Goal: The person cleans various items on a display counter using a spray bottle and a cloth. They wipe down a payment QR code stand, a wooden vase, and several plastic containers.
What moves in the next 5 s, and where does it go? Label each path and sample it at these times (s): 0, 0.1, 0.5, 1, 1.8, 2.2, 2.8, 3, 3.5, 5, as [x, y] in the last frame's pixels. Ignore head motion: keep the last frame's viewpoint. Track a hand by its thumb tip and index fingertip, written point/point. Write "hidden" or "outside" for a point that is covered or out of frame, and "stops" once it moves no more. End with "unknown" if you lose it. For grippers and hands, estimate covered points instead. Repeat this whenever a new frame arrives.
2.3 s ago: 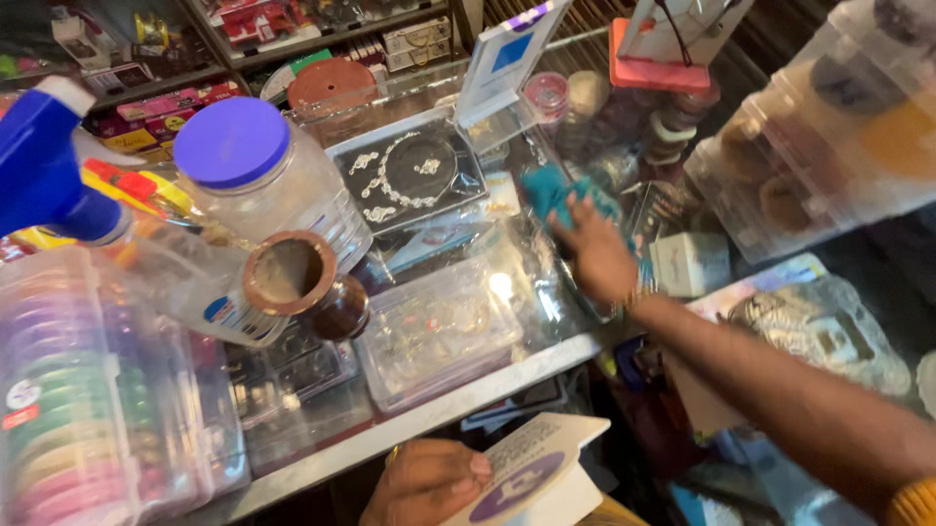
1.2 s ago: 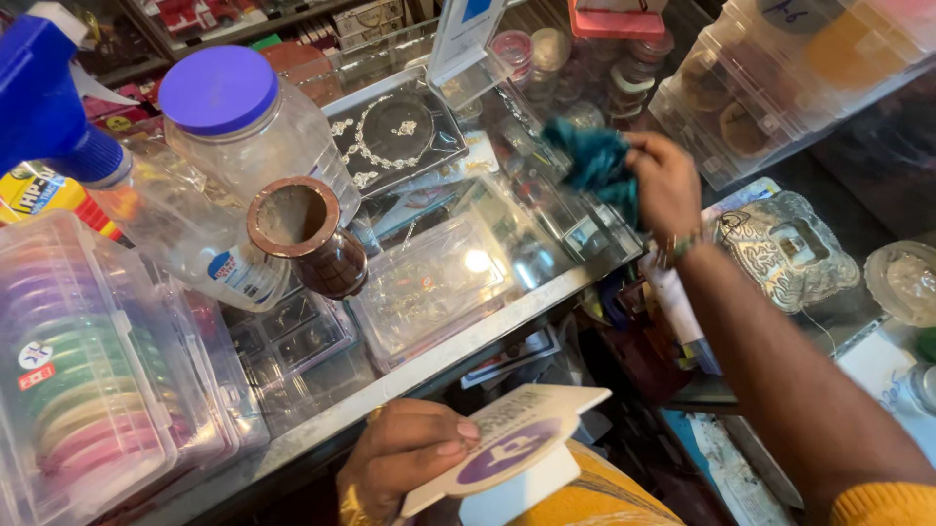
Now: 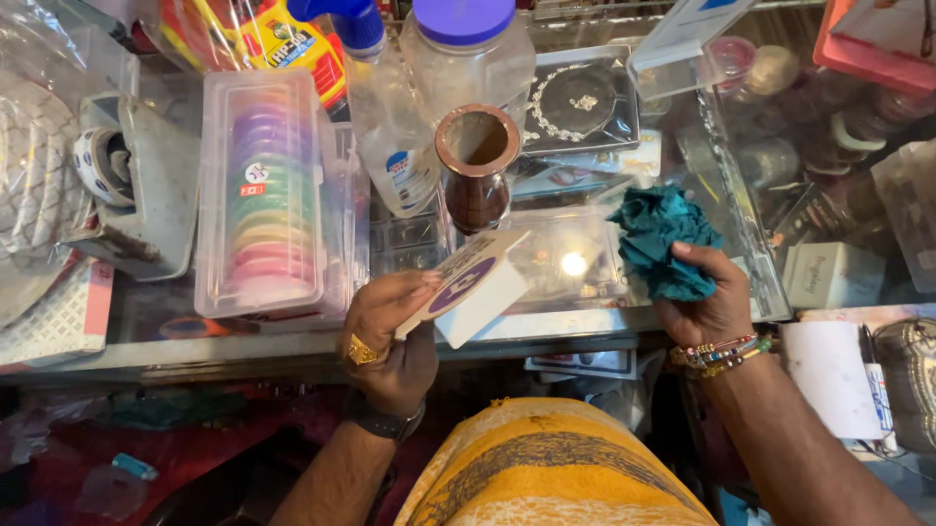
teal cloth: [663, 238] [665, 232] [759, 196] [788, 138] [670, 53] [539, 57] [692, 203] [669, 189] [619, 342] [703, 97]
cardboard QR code stand with rounded top: [471, 285] [454, 292] [435, 286] stops
clear acrylic QR code stand: [687, 37] [687, 37] [687, 37] [696, 8] [701, 296] [677, 300] [690, 375] [672, 387] [673, 418] hidden
left hand: [423, 303]/[421, 296] [412, 301]/[410, 297] [582, 344]/[541, 293] [683, 18]/outside [662, 332]/[655, 300] [653, 334]/[647, 318] [634, 407]/[622, 392] [623, 412]/[609, 394] [605, 437]/[590, 398] unknown
right hand: [681, 239]/[663, 222] [688, 240]/[668, 218] [782, 189]/[779, 168] [837, 118]/[800, 111] [659, 83]/[664, 48] [558, 107]/[534, 77] [728, 99]/[701, 109] [638, 126]/[651, 76] [643, 352]/[623, 304] [699, 80]/[719, 46]

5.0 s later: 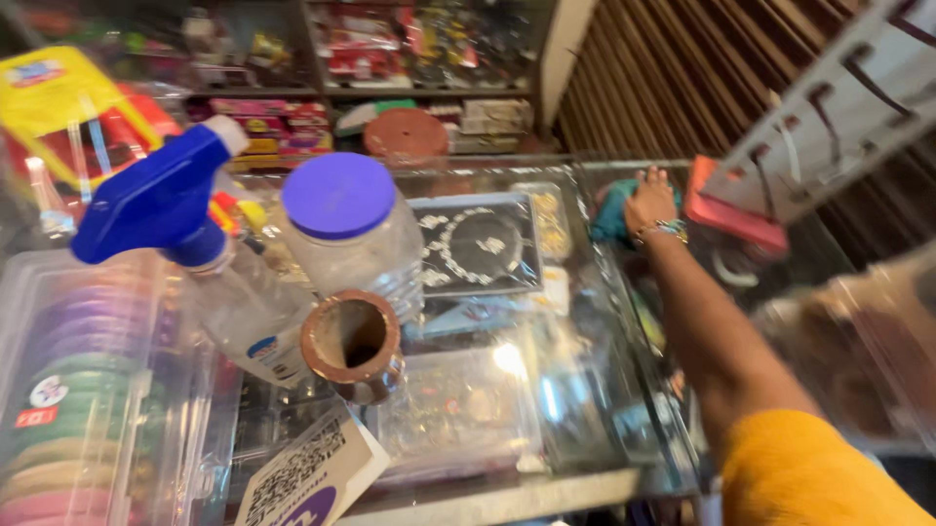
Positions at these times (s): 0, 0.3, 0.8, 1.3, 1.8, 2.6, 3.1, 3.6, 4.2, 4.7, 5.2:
teal cloth: [617, 212] [460, 294] [581, 244] outside [615, 366] [578, 485] [545, 521] [642, 503] outside outside outside
clear acrylic QR code stand: hidden hidden outside [551, 464] [553, 405] [558, 382] [556, 385] [533, 383] [587, 443] [604, 451] [552, 379]
right hand: [612, 197]/[628, 166] [470, 293]/[444, 247] [585, 247]/[573, 205] [621, 506]/[581, 492] [642, 338]/[640, 333] [574, 456]/[561, 414] [517, 412]/[514, 376] [669, 499]/[627, 452] outside/[658, 511] outside/[635, 494] outside

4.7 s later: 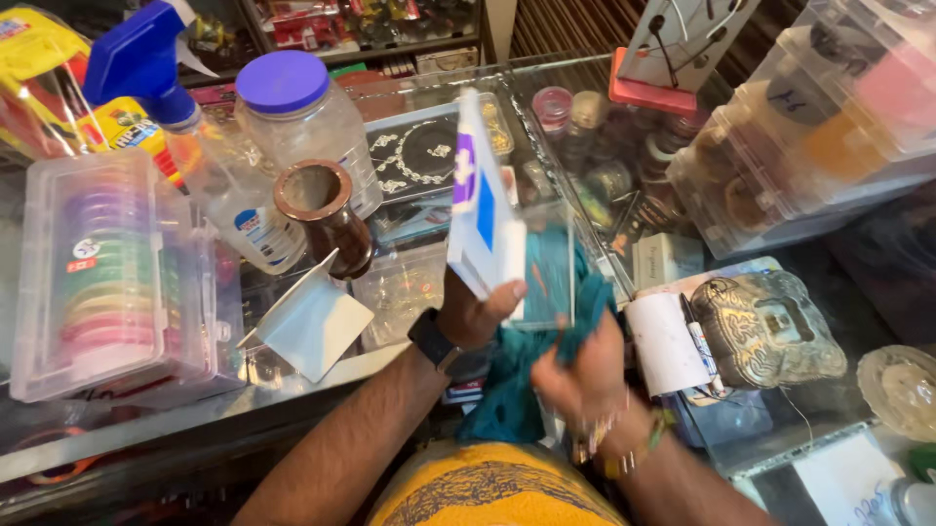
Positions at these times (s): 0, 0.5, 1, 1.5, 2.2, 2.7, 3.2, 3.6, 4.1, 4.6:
teal cloth: [538, 336] [546, 388] [433, 136] [454, 269] [452, 193] [450, 301] [430, 383] [513, 330] [501, 263] [491, 354]
clear acrylic QR code stand: [490, 212] [459, 184] [482, 271] [461, 256] [493, 285] [434, 270] [490, 347] [503, 330] [477, 313] [458, 288]
left hand: [517, 292]/[491, 198] [482, 236]/[488, 179] [382, 239]/[478, 200] [391, 247]/[488, 220] [405, 252]/[510, 239] [395, 240]/[475, 235] [438, 323]/[491, 317] [422, 306]/[503, 296] [406, 309]/[506, 327] [406, 284]/[497, 251]
right hand: [577, 275]/[528, 259] [587, 353]/[542, 349] [467, 177]/[456, 137] [484, 278]/[453, 221] [469, 193]/[441, 150] [481, 323]/[450, 321] [472, 368]/[433, 345] [508, 325]/[481, 298] [530, 217]/[494, 176] [542, 344]/[495, 356]

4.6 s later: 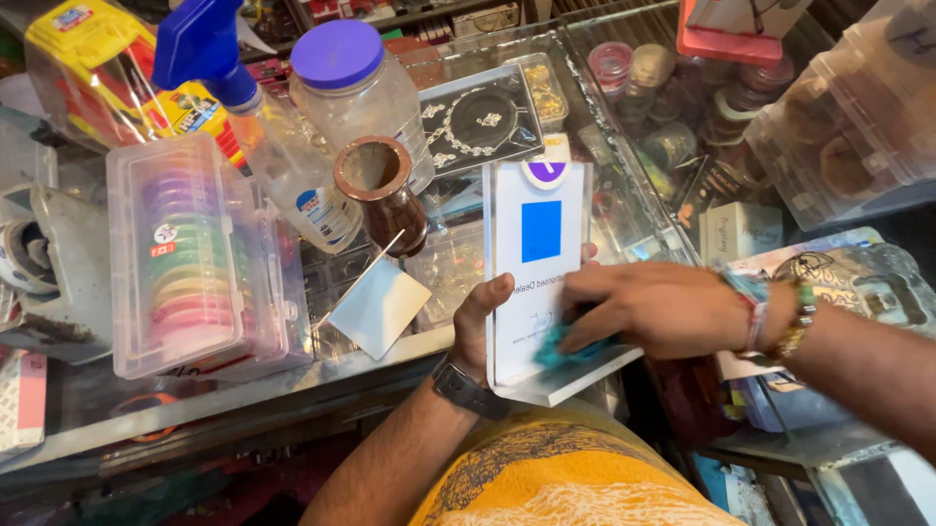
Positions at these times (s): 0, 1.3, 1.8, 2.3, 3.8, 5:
teal cloth: [570, 343] [692, 313] [712, 339] [736, 370] [586, 176] [553, 290]
clear acrylic QR code stand: [541, 278] [567, 225] [551, 184] [552, 172] [569, 261] [534, 190]
left hand: [491, 275]/[578, 235] [416, 198]/[593, 135] [374, 243]/[618, 87] [456, 173]/[581, 102] [511, 228]/[583, 213] [460, 202]/[558, 162]
right hand: [626, 333]/[575, 345] [776, 257]/[761, 241] [592, 272]/[587, 256] [655, 337]/[646, 309] [596, 193]/[602, 150] [581, 278]/[568, 256]

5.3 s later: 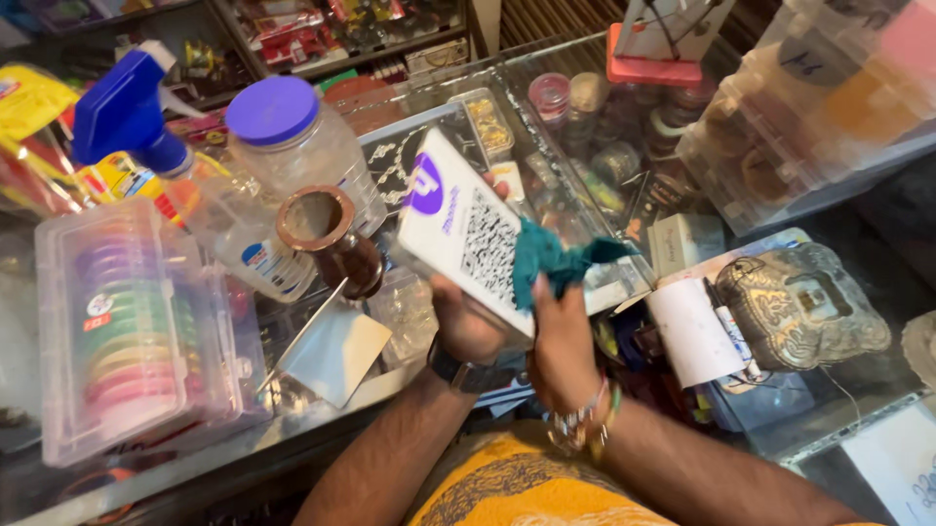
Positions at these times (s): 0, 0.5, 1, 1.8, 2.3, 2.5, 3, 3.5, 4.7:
teal cloth: [553, 260] [586, 202] [627, 230] [636, 132] [591, 120] [592, 144] [607, 144] [496, 243] [418, 382]
cardboard QR code stand with rounded top: [331, 346] [331, 346] [331, 346] [331, 346] [331, 346] [331, 346] [331, 346] [331, 346] [389, 312]
clear acrylic QR code stand: [471, 234] [524, 245] [577, 149] [602, 30] [578, 23] [579, 17] [587, 35] [529, 113] [529, 113]
left hand: [428, 285]/[478, 182] [444, 290]/[520, 183] [568, 129]/[522, 99] [594, 97]/outside [569, 80]/outside [564, 66]/[571, 4] [584, 72]/[532, 43] [346, 398]/[263, 406] [371, 430]/[309, 310]
right hand: [540, 277]/[546, 257] [594, 206]/[557, 191] [595, 248]/[605, 217] [603, 150]/[629, 151] [586, 152]/[595, 142] [593, 174]/[595, 159] [596, 182]/[594, 162] [516, 250]/[513, 243] [413, 383]/[393, 385]

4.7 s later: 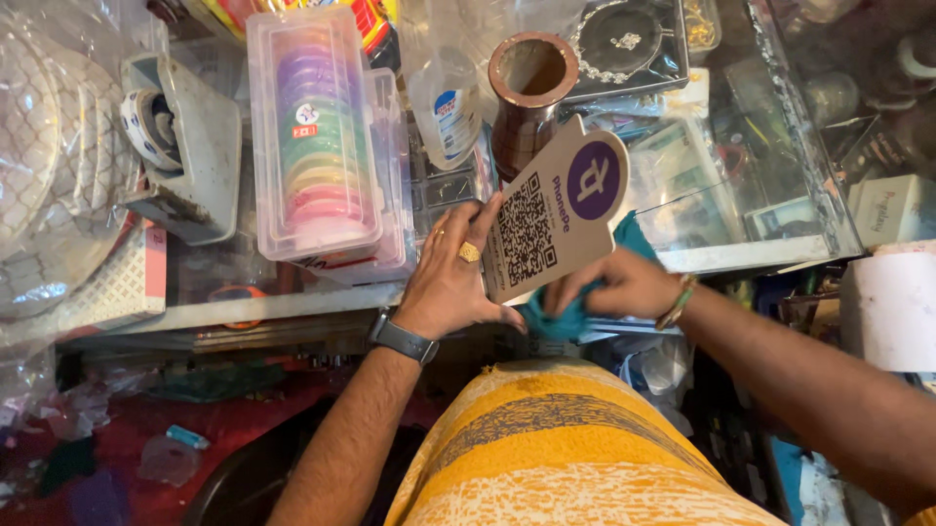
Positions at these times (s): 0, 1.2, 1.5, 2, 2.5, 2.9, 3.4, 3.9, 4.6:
teal cloth: [578, 300] [643, 289] [684, 335] [764, 374] [908, 314] [807, 169] [737, 148] [727, 276] [751, 107]
cardboard QR code stand with rounded top: [551, 216] [545, 211] [625, 213] [722, 259] [659, 216] [709, 241] [713, 270] [706, 201] [685, 239]
left hand: [520, 333]/[494, 192] [533, 334]/[505, 198] [604, 350]/[554, 209] [675, 319]/[652, 255] [685, 350]/[676, 301] [710, 369]/[711, 329] [697, 383]/[696, 355] [669, 337]/[671, 301] [684, 352]/[679, 333]
right hand: [573, 299]/[548, 295] [556, 293]/[537, 280] [687, 324]/[666, 304] [751, 314]/[715, 281] outside [751, 198]/[762, 120] [775, 150]/[777, 98] [675, 298]/[709, 218] [737, 157]/[745, 108]

